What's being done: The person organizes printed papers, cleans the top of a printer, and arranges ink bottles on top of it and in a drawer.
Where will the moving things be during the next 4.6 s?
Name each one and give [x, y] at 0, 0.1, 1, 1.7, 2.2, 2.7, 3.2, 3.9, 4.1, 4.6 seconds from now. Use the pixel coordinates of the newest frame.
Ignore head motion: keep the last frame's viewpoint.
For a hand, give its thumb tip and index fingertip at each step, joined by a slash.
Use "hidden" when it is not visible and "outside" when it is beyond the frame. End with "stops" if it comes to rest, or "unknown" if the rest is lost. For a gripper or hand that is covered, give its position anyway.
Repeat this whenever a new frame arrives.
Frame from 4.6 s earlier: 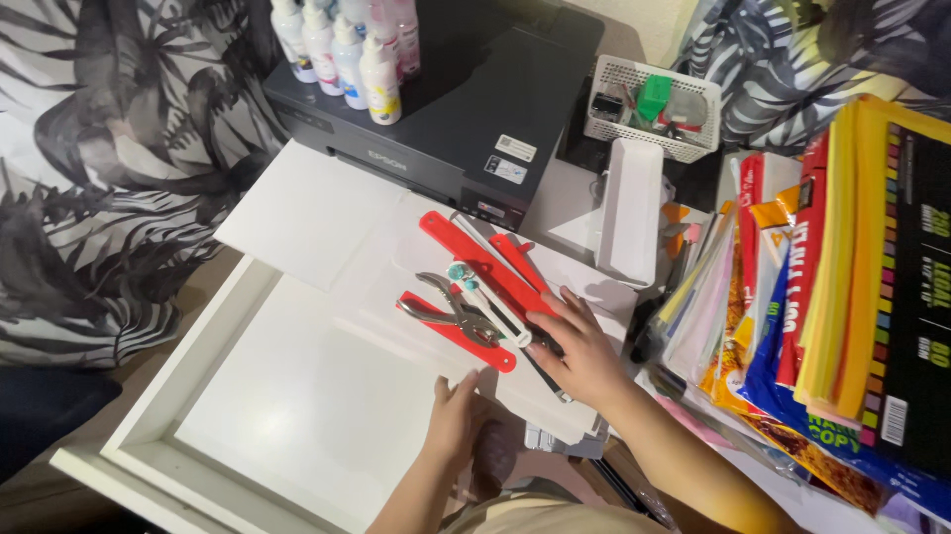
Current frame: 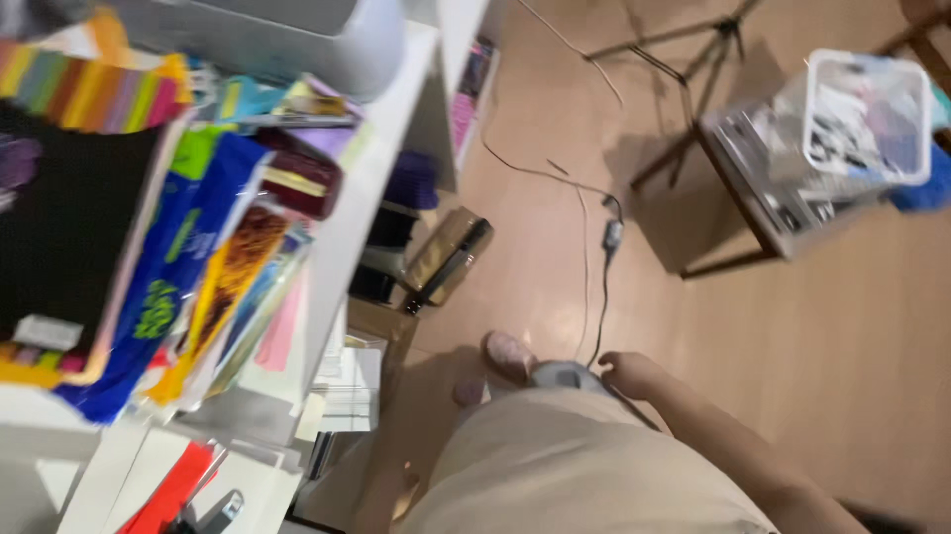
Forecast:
teal wet wipes pack: [941, 107] [941, 107] [941, 107] [941, 107] [941, 107] [941, 107] [916, 60] outside outside [866, 90]
blue fluffy duster: [924, 185] [924, 185] [924, 185] [924, 185] [924, 185] [924, 185] [900, 178] [916, 212] outside [785, 257]
purple cloth: hidden hidden hidden hidden hidden hidden hidden outside outside [745, 181]
pink and white plastic pack: hidden hidden hidden hidden [810, 89] [810, 89] [810, 89] [888, 94] [845, 95] [659, 169]
light green cloth: hidden hidden hidden hidden hidden hidden hidden hidden [949, 58] [723, 144]
white basket of cables: [866, 119] [866, 119] [866, 119] [866, 119] [866, 119] [835, 114] [809, 137] [779, 151] stops
left hand: [439, 362]/[505, 392] [515, 405]/[516, 413] [465, 396]/[451, 396] [652, 263]/[638, 259] [874, 128]/[879, 120] [902, 101]/[900, 95] [898, 99]/[902, 97] outside/[911, 91] outside/[918, 88] [749, 174]/[761, 176]
right hand: [605, 378]/[604, 367] [608, 387]/[609, 376] [692, 377]/[691, 367] [833, 275]/[827, 269] [904, 182]/[902, 182] [863, 134]/[881, 106] [856, 145]/[870, 112] [903, 162]/[918, 150] [903, 167]/[915, 155] [809, 187]/[796, 167]

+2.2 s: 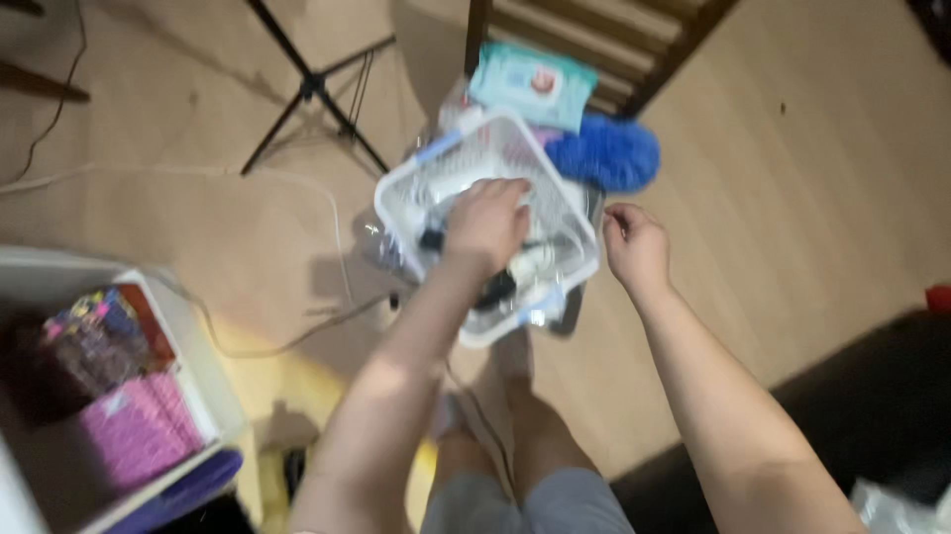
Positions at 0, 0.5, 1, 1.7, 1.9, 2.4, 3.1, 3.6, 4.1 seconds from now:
teal wet wipes pack: [532, 85] [532, 85] [517, 40] [582, 22] [596, 69] [392, 394] hidden hidden hidden
blue fluffy duster: [606, 153] [606, 153] [618, 144] [655, 196] [676, 209] [543, 483] outside outside outside
purple cloth: hidden hidden hidden [606, 80] [582, 117] [435, 410] outside outside outside
pink and white plastic pack: [464, 107] [464, 107] [464, 107] [532, 70] [486, 119] [366, 367] outside outside outside
light green cloth: hidden hidden hidden hidden [531, 61] [362, 383] outside outside outside
white basket of cables: [486, 230] [480, 193] [484, 216] [478, 221] [478, 221] [478, 221] [478, 221] hidden hidden
left hand: [526, 213]/[526, 189] [540, 116]/[534, 105] [535, 114]/[538, 103] [590, 75]/[538, 101] [588, 112]/[534, 123] [432, 397]/[448, 385] outside outside outside
right hand: [612, 219]/[612, 211] [545, 132]/[538, 86] [552, 136]/[536, 92] [602, 158]/[606, 135] [599, 199]/[601, 180] [482, 468]/[446, 455] outside outside outside

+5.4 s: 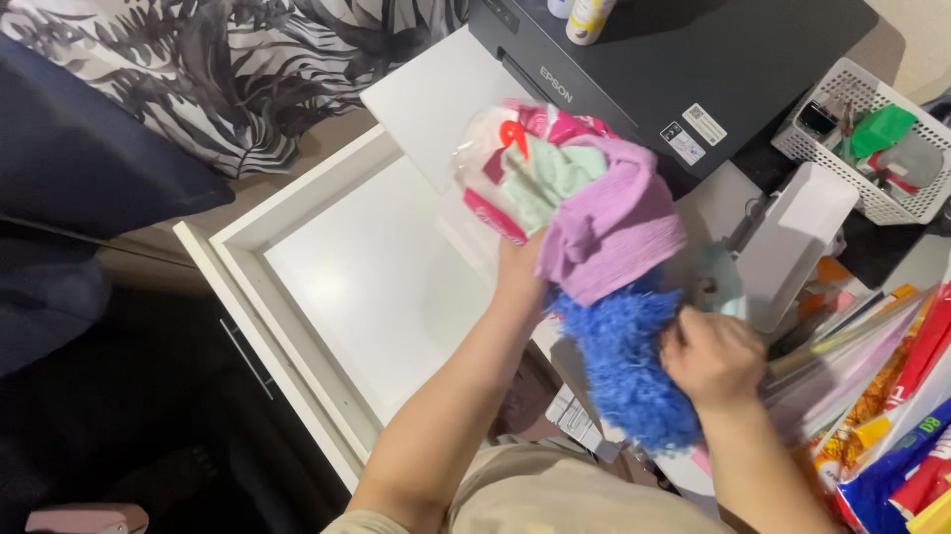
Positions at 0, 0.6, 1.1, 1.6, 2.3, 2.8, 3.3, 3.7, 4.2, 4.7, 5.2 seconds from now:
teal wet wipes pack: [710, 285] [744, 348] [744, 348] [744, 348] hidden hidden hidden hidden hidden hidden hidden
blue fluffy duster: [627, 356] [630, 410] [652, 360] [647, 349] [647, 349] [647, 349] hidden hidden hidden hidden hidden
purple cloth: [612, 225] [635, 294] [826, 209] [711, 353] [372, 329] [438, 262] [348, 327] [327, 252] [350, 364] [329, 349] [275, 327]
pink and white plastic pack: [498, 163] [509, 236] [542, 220] [575, 216] [575, 216] [575, 216] [575, 216] hidden hidden hidden hidden
light green cloth: [547, 178] [564, 275] [634, 240] [652, 231] hidden hidden hidden hidden hidden hidden hidden
left hand: [563, 237]/[556, 210] [599, 310]/[577, 276] [620, 277]/[600, 252] [536, 336]/[535, 315] [288, 368]/[252, 341] [291, 391]/[262, 350] [301, 382]/[271, 345] [284, 376]/[260, 349] [320, 431]/[310, 417] [315, 429]/[307, 415] [284, 404]/[295, 391]
right hand: [671, 326]/[679, 330] [654, 313]/[652, 290] outside [717, 417]/[589, 296] [400, 353]/[390, 340] [427, 265]/[438, 235] [345, 337]/[337, 302] [299, 252]/[310, 220] [335, 395]/[319, 361] [311, 350]/[304, 336] [279, 347]/[264, 318]

